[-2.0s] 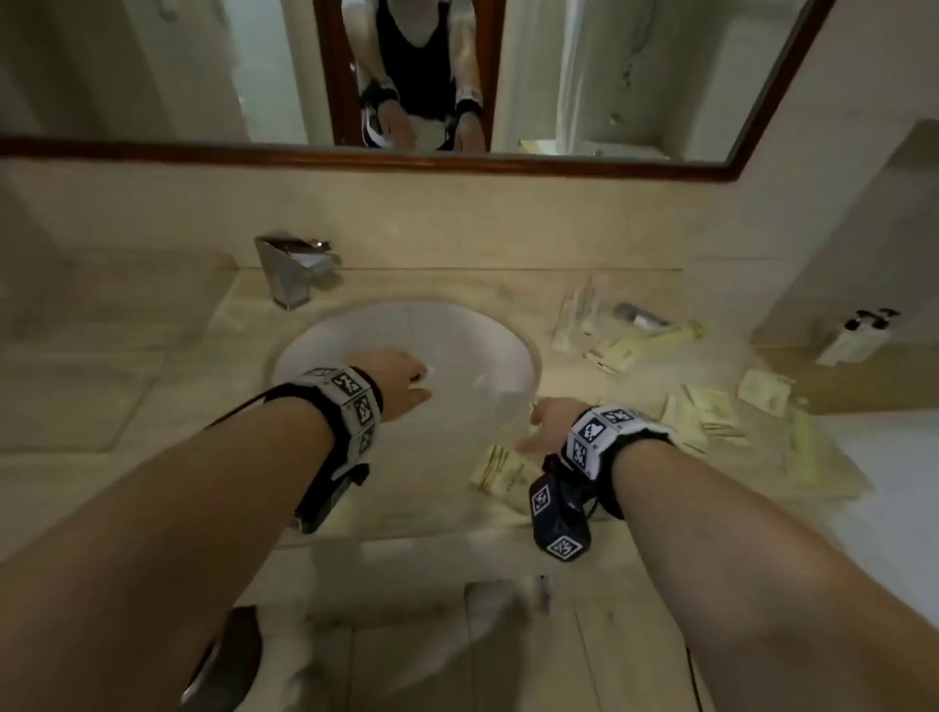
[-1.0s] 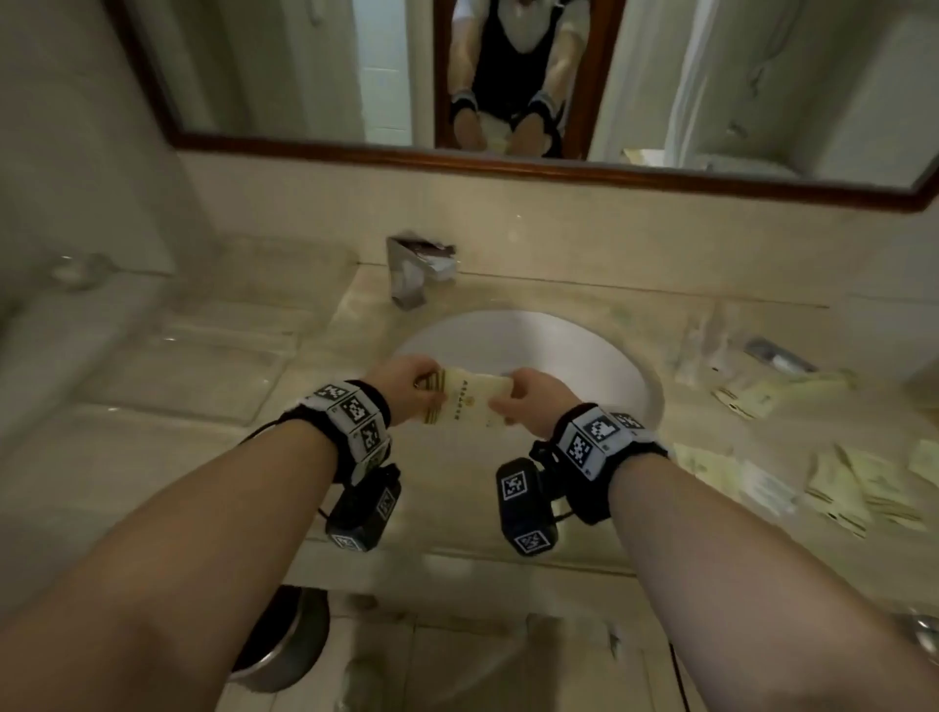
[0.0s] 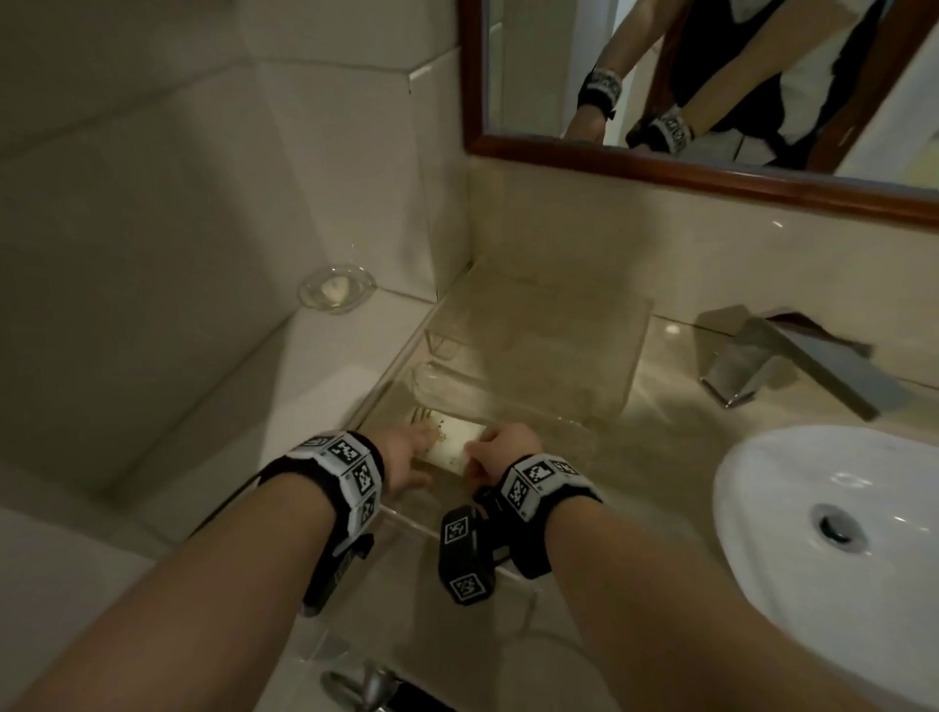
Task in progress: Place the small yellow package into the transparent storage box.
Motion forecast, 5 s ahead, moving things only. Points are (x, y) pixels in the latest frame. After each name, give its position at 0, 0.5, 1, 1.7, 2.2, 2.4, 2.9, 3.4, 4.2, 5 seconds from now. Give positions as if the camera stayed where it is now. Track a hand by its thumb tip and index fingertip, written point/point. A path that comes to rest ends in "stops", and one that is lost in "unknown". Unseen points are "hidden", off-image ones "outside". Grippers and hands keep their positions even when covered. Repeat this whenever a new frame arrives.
small yellow packet: hidden hidden hidden hidden outside outside hidden outside (470, 447) (438, 428)
left hand: (428, 469)/(426, 416) (433, 456)/(430, 407) (481, 435)/(475, 384) outside outside outside outside outside (421, 468)/(408, 423) (413, 443)/(408, 421)
right hand: (471, 446)/(472, 464) (449, 431)/(476, 461) (550, 409)/(544, 425) outside outside outside outside outside (504, 459)/(505, 448) (474, 420)/(491, 412)

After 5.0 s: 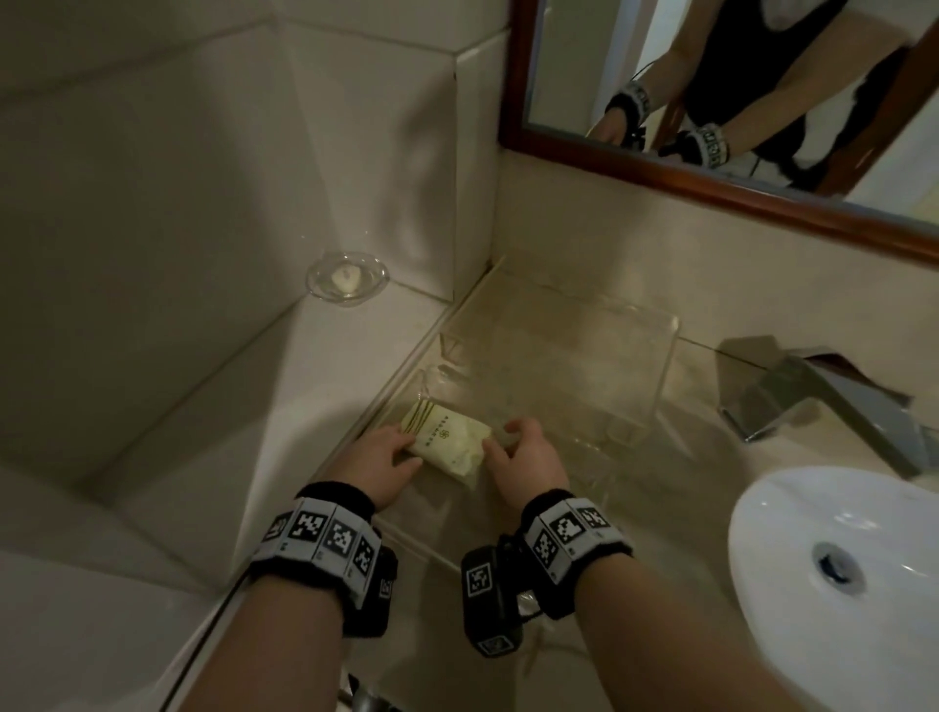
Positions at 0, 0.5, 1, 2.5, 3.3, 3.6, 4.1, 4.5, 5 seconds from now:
small yellow packet: (448, 439) (447, 438) (408, 415) (408, 415) (408, 415) (408, 415) (408, 415) hidden hidden
small yellow packet: hidden hidden hidden outside outside outside (591, 575) (468, 464) (468, 451)
left hand: (421, 455)/(415, 429) (424, 464)/(421, 445) (515, 474)/(510, 444) outside outside outside (511, 543)/(524, 452) (428, 446)/(466, 387) (428, 460)/(467, 404)
right hand: (487, 436)/(504, 427) (477, 461)/(479, 462) (611, 475)/(611, 468) outside outside outside (554, 516)/(555, 524) (482, 461)/(477, 478) (475, 448)/(478, 460)

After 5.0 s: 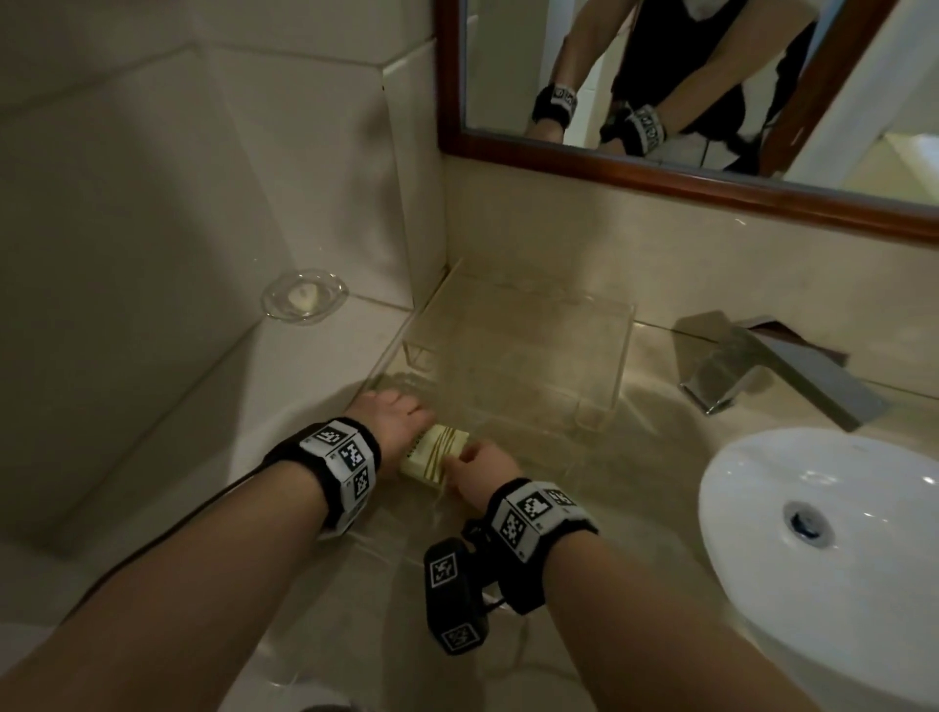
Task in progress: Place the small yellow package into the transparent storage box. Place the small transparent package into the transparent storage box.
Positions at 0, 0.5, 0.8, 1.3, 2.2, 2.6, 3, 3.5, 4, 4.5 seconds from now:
small yellow packet: outside outside outside outside outside outside outside outside outside (564, 489)
left hand: (402, 469)/(436, 409) (399, 461)/(435, 410) (448, 483)/(479, 407) (675, 518)/(701, 431) outside outside outside outside outside (531, 531)/(563, 435)
right hand: (447, 451)/(453, 463) (450, 461)/(462, 459) (505, 457)/(509, 454) (732, 492)/(721, 487) outside outside outside outside outside (610, 480)/(602, 468)

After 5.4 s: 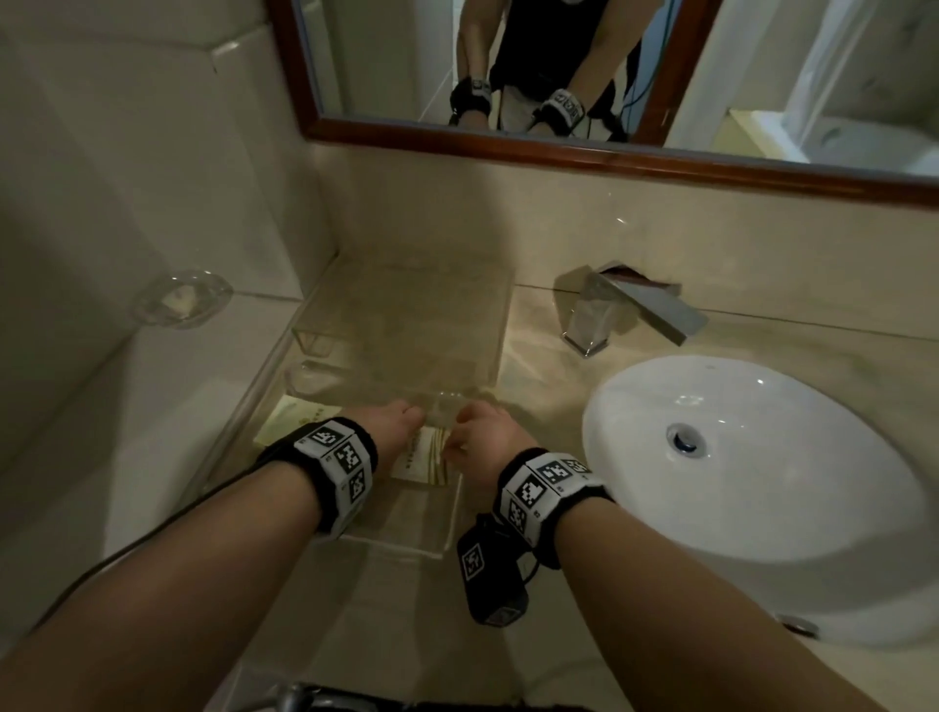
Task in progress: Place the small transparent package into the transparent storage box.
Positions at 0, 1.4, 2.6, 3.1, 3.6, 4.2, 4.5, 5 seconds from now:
small yellow packet: outside outside outside outside (881, 487) (465, 450) (404, 453) (407, 453)
left hand: (390, 459)/(413, 422) (924, 497)/(899, 455) outside outside (852, 465)/(827, 439) (434, 451)/(426, 362) (367, 471)/(397, 385) (380, 458)/(399, 408)
right hand: (445, 446)/(449, 436) outside outside outside (894, 476)/(874, 468) (487, 425)/(481, 410) (431, 416)/(426, 415) (429, 447)/(430, 431)

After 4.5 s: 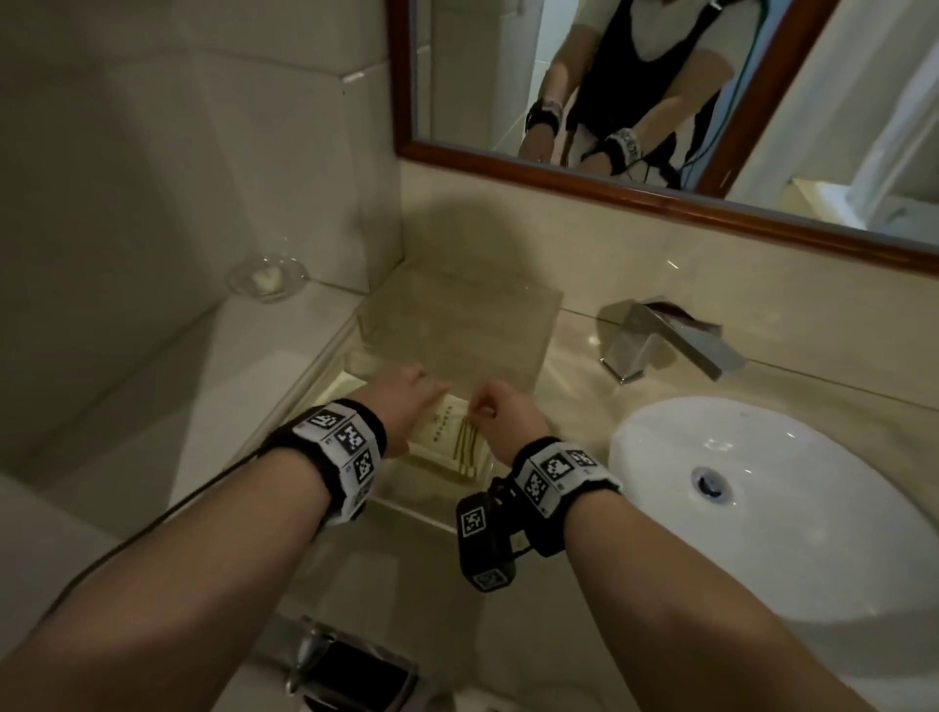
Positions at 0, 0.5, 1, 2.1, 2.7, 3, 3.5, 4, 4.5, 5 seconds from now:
left hand: (409, 447)/(447, 376) (420, 440)/(443, 400) (433, 440)/(452, 411) (694, 466)/(690, 421) outside outside outside outside outside outside/(914, 497)
right hand: (474, 408)/(469, 406) (467, 437)/(468, 424) (454, 468)/(467, 438) (729, 450)/(723, 440) outside outside outside outside outside outside

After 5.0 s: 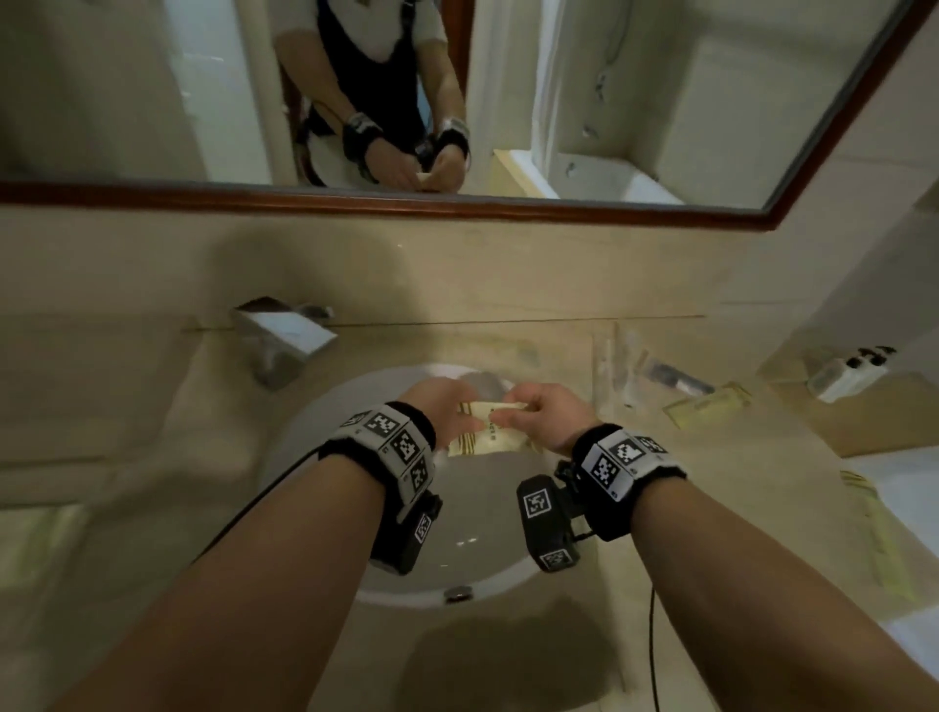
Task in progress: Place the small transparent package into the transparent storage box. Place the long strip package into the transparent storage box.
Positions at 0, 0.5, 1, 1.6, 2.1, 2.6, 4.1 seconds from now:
small yellow packet: (489, 427) (52, 479) outside outside outside outside hidden
left hand: (489, 419)/(480, 409) (81, 465)/(104, 431) outside outside/(40, 493) outside/(35, 508) outside/(32, 514) (465, 454)/(468, 438)
right hand: (496, 413)/(501, 415) (113, 451)/(134, 461) (22, 511)/(41, 502) outside/(38, 521) (9, 562)/(52, 519) (25, 572)/(73, 535) (519, 441)/(521, 452)

